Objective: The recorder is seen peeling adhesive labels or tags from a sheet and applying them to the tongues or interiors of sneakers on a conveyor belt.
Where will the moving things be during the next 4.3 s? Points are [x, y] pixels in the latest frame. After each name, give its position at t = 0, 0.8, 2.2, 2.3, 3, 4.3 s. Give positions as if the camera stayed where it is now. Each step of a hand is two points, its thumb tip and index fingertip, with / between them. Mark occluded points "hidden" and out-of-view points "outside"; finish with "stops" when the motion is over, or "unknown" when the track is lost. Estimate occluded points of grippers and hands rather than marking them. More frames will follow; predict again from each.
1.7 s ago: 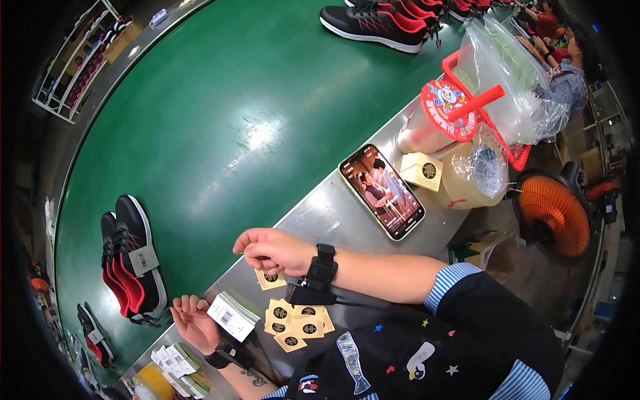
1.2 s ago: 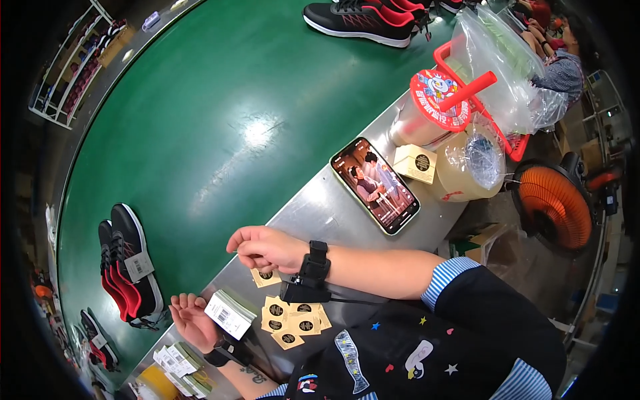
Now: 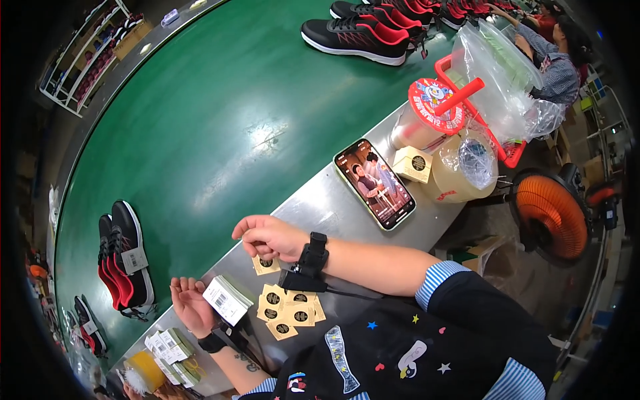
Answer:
left hand: [171, 286]/[176, 281] [175, 288]/[171, 277] [176, 296]/[174, 292] [176, 296]/[174, 292] [174, 299]/[177, 301] [172, 295]/[174, 296]

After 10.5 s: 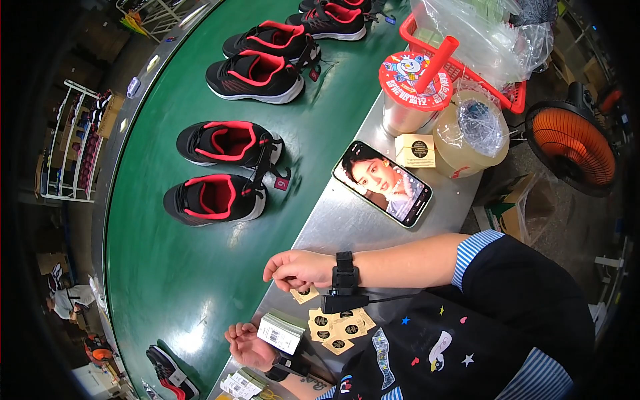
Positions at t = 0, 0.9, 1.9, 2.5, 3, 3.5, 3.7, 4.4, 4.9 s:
pile of tan cards with black logos: [340, 329] [340, 329] [335, 323] [333, 321] [319, 312] [322, 306] [324, 300] stops
single tan card with black logo: [304, 292] [304, 292] [304, 292] [304, 292] [304, 292] [304, 292] [304, 292] [304, 292] [281, 287]
left hand: [233, 340]/[233, 341] [232, 340]/[231, 340] [385, 350]/[379, 320] [362, 353]/[351, 336] [375, 335]/[368, 315] [376, 321]/[367, 303] [361, 335]/[359, 327] [271, 329]/[256, 320] [267, 316]/[268, 306]

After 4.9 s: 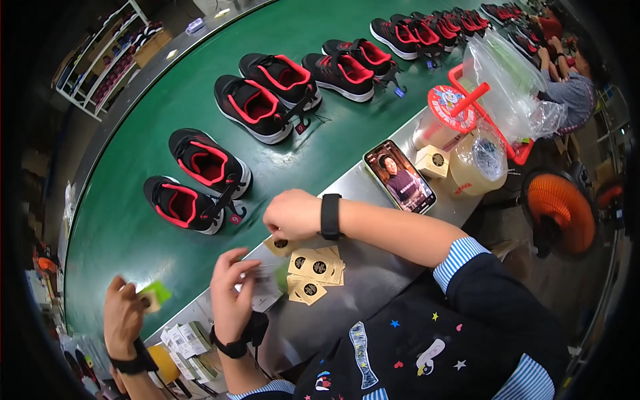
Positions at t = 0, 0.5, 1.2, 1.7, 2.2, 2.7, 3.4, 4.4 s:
pair of black and red sneakers: [197, 183] [197, 183] [197, 183] [197, 183] [233, 117] [220, 180] [210, 189] [196, 202]
single white barcode tag: [256, 275] [279, 256] [274, 235] [277, 237] [315, 221] hidden hidden [213, 192]
single tan card with black logo: [280, 243] [268, 238] hidden hidden hidden hidden hidden hidden
left hand: [249, 273]/[254, 263] [268, 253]/[264, 234] [272, 240]/[267, 237] [254, 216]/[257, 220] [270, 125]/[245, 113] [239, 231]/[224, 204] [209, 184]/[207, 182] [203, 194]/[201, 188]
right hand: [280, 234]/[280, 229] [283, 211]/[267, 209] [282, 228]/[267, 211] [275, 219]/[269, 217] [295, 213]/[295, 213] [253, 154]/[255, 154] [223, 178]/[224, 173] [212, 185]/[215, 184]

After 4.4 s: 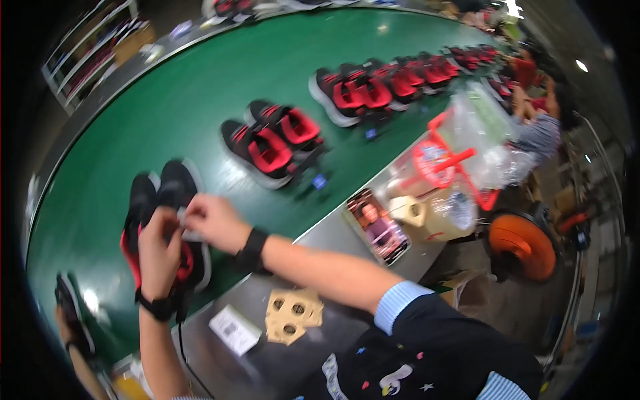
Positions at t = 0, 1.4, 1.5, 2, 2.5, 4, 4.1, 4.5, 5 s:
stack of white barcode tags: [235, 330] [235, 330] [235, 330] [234, 355] outside outside stops
single white barcode tag: [190, 225] hidden hidden hidden hidden [141, 286] stops
left hand: [179, 226]/[177, 220] [213, 307]/[198, 303] [259, 344]/[252, 340] [274, 378]/[273, 366] outside outside/[186, 398] outside/[185, 398] outside outside/[201, 393]
right hand: [189, 217]/[192, 216] [191, 258]/[180, 236] [215, 295]/[189, 272] [235, 344]/[218, 333] outside/[233, 393] outside/[208, 393] outside/[207, 393] outside/[202, 391] outside/[204, 391]

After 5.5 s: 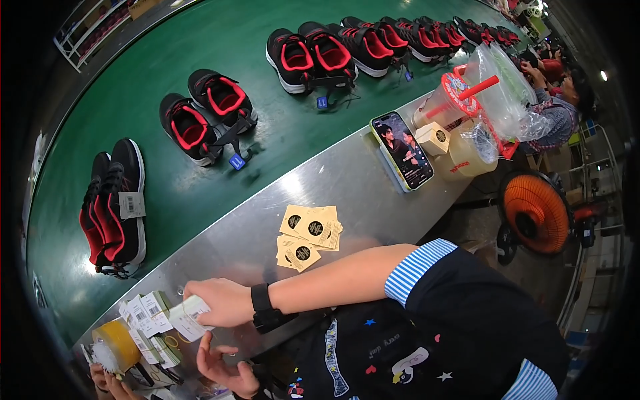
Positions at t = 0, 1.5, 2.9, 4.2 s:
stack of white barcode tags: [190, 317] [191, 349] [197, 346] [197, 346]
stack of white barcode tags: [139, 313] [153, 317] [264, 272] [257, 260]
left hand: [247, 357]/[204, 346] [204, 347]/[178, 351] [256, 291]/[253, 270] [228, 276]/[240, 272]
right hand: [204, 318]/[192, 299] [152, 315]/[139, 288] [285, 279]/[254, 242] [272, 255]/[252, 235]

